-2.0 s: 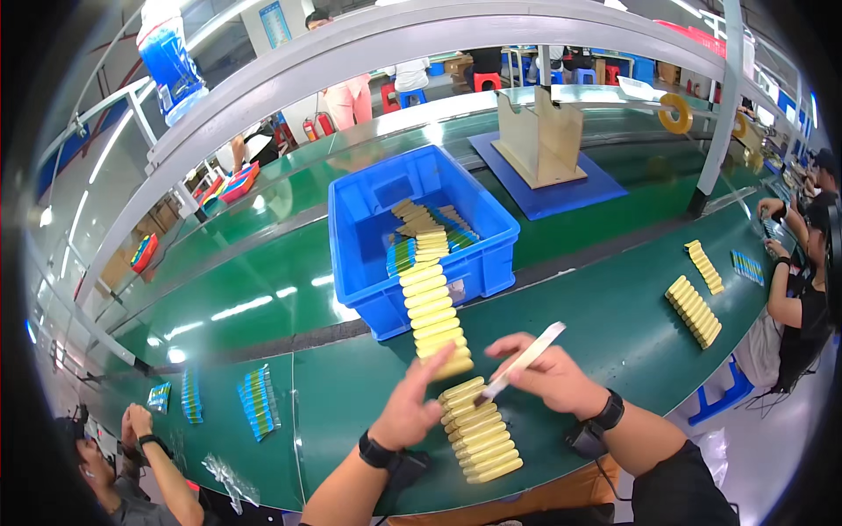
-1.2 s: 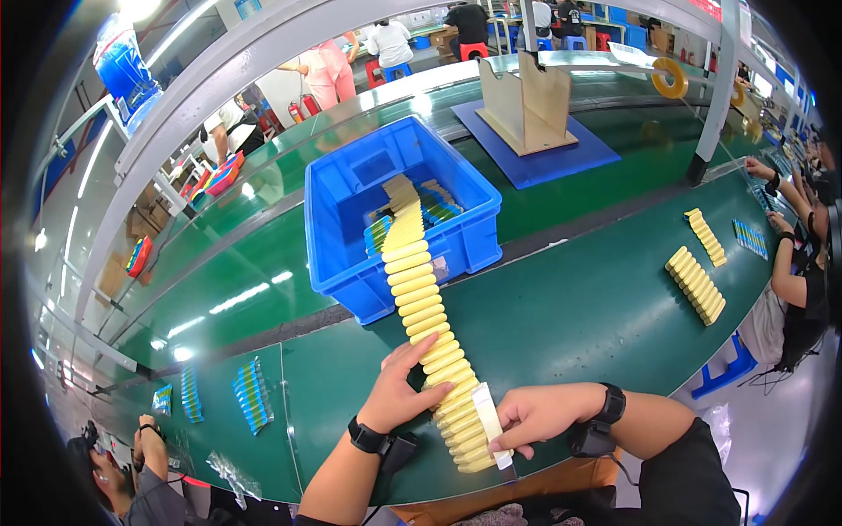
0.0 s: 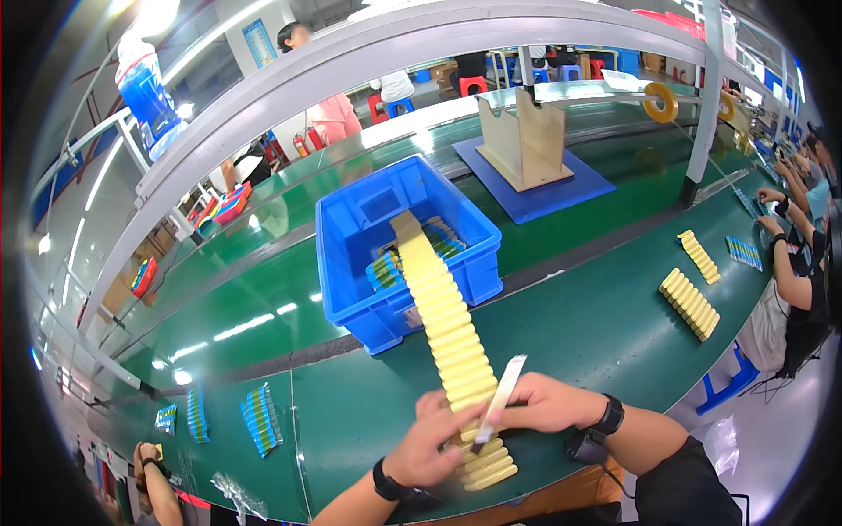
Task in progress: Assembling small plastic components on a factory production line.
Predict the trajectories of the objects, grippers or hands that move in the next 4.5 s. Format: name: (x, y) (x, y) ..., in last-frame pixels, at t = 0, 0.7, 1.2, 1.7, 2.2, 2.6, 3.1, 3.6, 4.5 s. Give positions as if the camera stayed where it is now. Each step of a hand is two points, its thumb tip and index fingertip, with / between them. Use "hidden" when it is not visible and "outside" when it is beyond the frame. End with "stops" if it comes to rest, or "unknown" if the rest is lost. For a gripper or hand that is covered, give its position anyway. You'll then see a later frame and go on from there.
white utility knife: (500, 401) (501, 452) (482, 416) (514, 363) (502, 462) (520, 437) (491, 396) (494, 419) (510, 369)
long strip of yellow packets: (449, 329) (432, 346) (431, 338) (424, 324) (443, 365) (438, 358) (434, 339) (453, 349) (441, 349)
left hand: (465, 451)/(483, 401) (458, 410)/(446, 359) (462, 415)/(448, 363) (437, 411)/(440, 359) (459, 410)/(448, 355) (459, 407)/(445, 363) (459, 406)/(446, 357) (457, 428)/(459, 372) (461, 410)/(448, 357)
right hand: (494, 418)/(479, 420) (502, 470)/(508, 481) (474, 418)/(452, 409) (499, 381)/(485, 382) (503, 481)/(506, 489) (520, 454)/(523, 465) (486, 397)/(469, 389) (489, 439)/(475, 444) (490, 388)/(478, 383)

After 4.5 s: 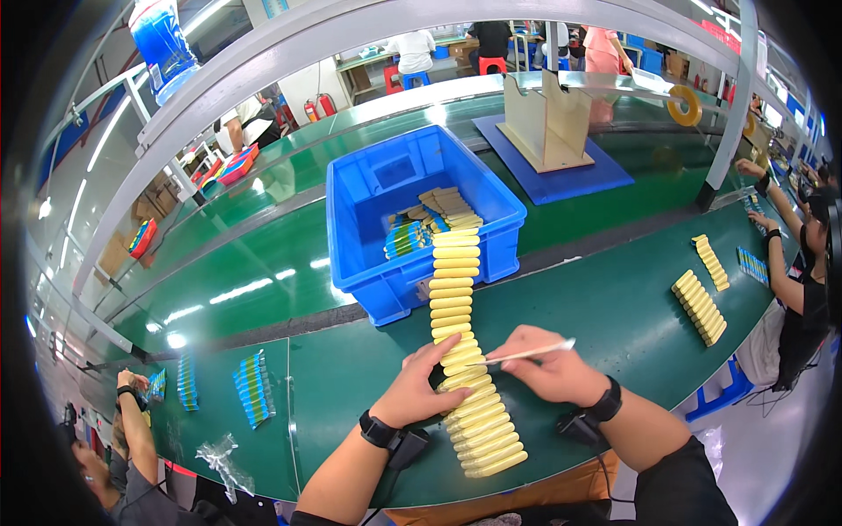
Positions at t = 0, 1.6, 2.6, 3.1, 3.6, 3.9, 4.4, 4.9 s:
white utility knife: (526, 354) (529, 344) (512, 407) (511, 432) (509, 383) (512, 383) (513, 389) (508, 431)
long strip of yellow packets: (453, 326) (452, 323) (469, 331) (451, 329) (447, 319) (445, 300) (476, 313) (447, 329)
left hand: (468, 393)/(459, 335) (469, 391)/(459, 328) (435, 401)/(472, 340) (461, 394)/(454, 337) (466, 396)/(450, 331) (466, 395)/(450, 329) (486, 450)/(491, 368) (467, 387)/(462, 334)
right hand: (504, 372)/(492, 366) (515, 363)/(500, 361) (505, 424)/(500, 437) (508, 448)/(516, 459) (488, 388)/(474, 380) (505, 386)/(482, 372) (504, 403)/(490, 410) (503, 449)/(505, 464)

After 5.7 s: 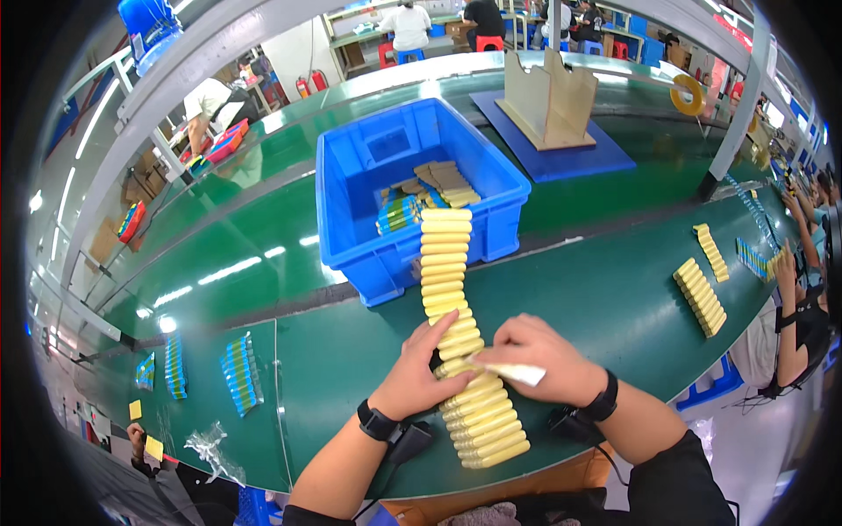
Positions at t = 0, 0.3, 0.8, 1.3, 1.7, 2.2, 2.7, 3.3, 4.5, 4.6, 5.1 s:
white utility knife: (509, 372) (549, 318) (511, 438) (528, 414) (494, 389) (535, 354) (515, 433) (529, 361) (480, 357) (486, 358) (501, 323)
long strip of yellow packets: (446, 302) (436, 272) (460, 322) (447, 312) (447, 296) (466, 293) (457, 314) (452, 300) (424, 293) (432, 289) (431, 278)
left hand: (470, 375)/(457, 310) (430, 353)/(437, 298) (459, 393)/(463, 316) (464, 378)/(459, 324) (470, 378)/(459, 316) (480, 432)/(484, 346) (476, 383)/(465, 324) (476, 378)/(463, 328) (446, 379)/(431, 326) (444, 374)/(438, 328) (412, 355)/(417, 317)
right hand: (500, 372)/(481, 361) (528, 332)/(518, 329) (514, 463)/(504, 471) (534, 450)/(541, 458) (488, 391)/(465, 374) (518, 375)/(503, 372) (513, 458)/(518, 466) (504, 365)/(488, 356) (470, 359)/(469, 374) (478, 359)/(476, 373) (488, 328)/(486, 351)

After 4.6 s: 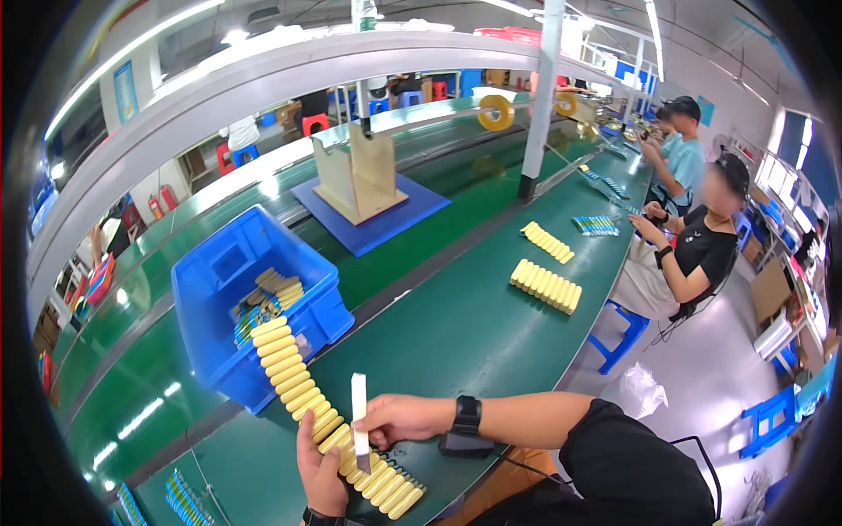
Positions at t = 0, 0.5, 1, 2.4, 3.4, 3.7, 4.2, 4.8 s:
white utility knife: (360, 421) (350, 389) (389, 471) (363, 448) (400, 497) (410, 493) (363, 440) (371, 410)
long strip of yellow packets: (292, 381) (286, 372) (317, 399) (300, 387) (299, 409) (306, 406) (301, 395) (297, 387)
left hand: (332, 446)/(313, 411) (297, 439)/(290, 407) (323, 449)/(309, 396) (351, 454)/(309, 401) (330, 453)/(308, 398) (349, 446)/(323, 399) (350, 449)/(316, 400) (352, 480)/(327, 411)
right hand: (354, 424)/(359, 436) (340, 396)/(349, 415) (393, 493)/(403, 505) (358, 452)/(328, 449) (406, 512)/(414, 520) (421, 507)/(429, 511) (351, 446)/(331, 443) (366, 430)/(353, 435)

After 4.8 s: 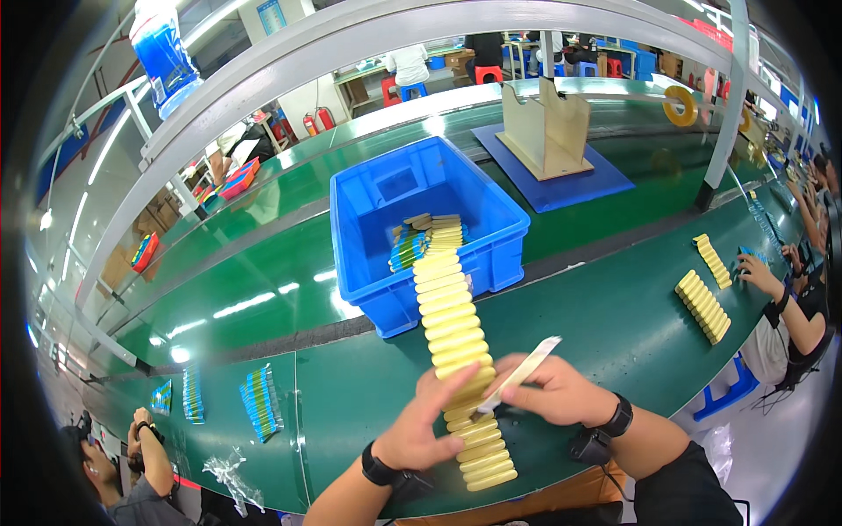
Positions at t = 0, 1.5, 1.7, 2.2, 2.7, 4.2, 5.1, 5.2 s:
white utility knife: (517, 376) (511, 381) (476, 409) (495, 372) (518, 386) (514, 387) (529, 373) (520, 391)
long strip of yellow packets: (451, 329) (444, 336) (434, 329) (438, 301) (477, 321) (446, 340) (464, 321) (473, 327)
left hand: (468, 443)/(472, 362) (462, 407)/(443, 339) (452, 413)/(433, 342) (457, 402)/(438, 335) (466, 458)/(471, 371) (466, 405)/(455, 339) (477, 441)/(486, 360) (481, 461)/(497, 378)
right hand: (504, 395)/(487, 395) (487, 391)/(469, 381) (467, 417)/(449, 403) (492, 381)/(496, 377) (503, 413)/(487, 406) (492, 395)/(475, 385) (520, 382)/(506, 381) (510, 410)/(493, 410)

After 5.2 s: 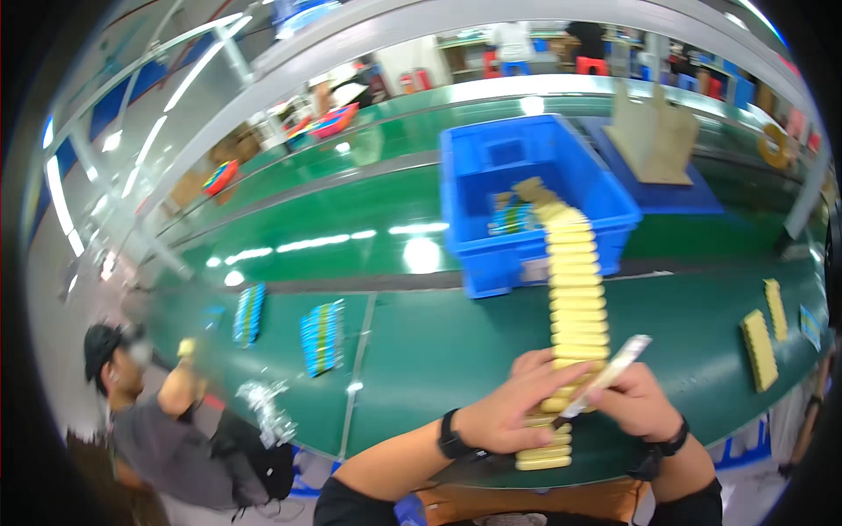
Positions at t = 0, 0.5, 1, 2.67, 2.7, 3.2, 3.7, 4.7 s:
white utility knife: (603, 379) (557, 447) (609, 393) (555, 458) (554, 457) (565, 457) (584, 358) (573, 388)
long strip of yellow packets: (578, 305) (536, 328) (537, 326) (547, 331) (545, 331) (539, 328) (535, 308) (536, 320)
left hand: (553, 440)/(585, 361) (541, 387)/(549, 321) (543, 383)/(550, 326) (537, 381)/(547, 320) (537, 383)/(547, 322) (538, 383)/(540, 326) (530, 377)/(533, 316) (538, 386)/(541, 316)
right hand: (590, 396)/(572, 392) (550, 469)/(544, 482) (594, 417)/(576, 425) (550, 477)/(548, 489) (549, 477)/(548, 490) (562, 476)/(567, 488) (569, 367)/(562, 355) (556, 387)/(544, 373)

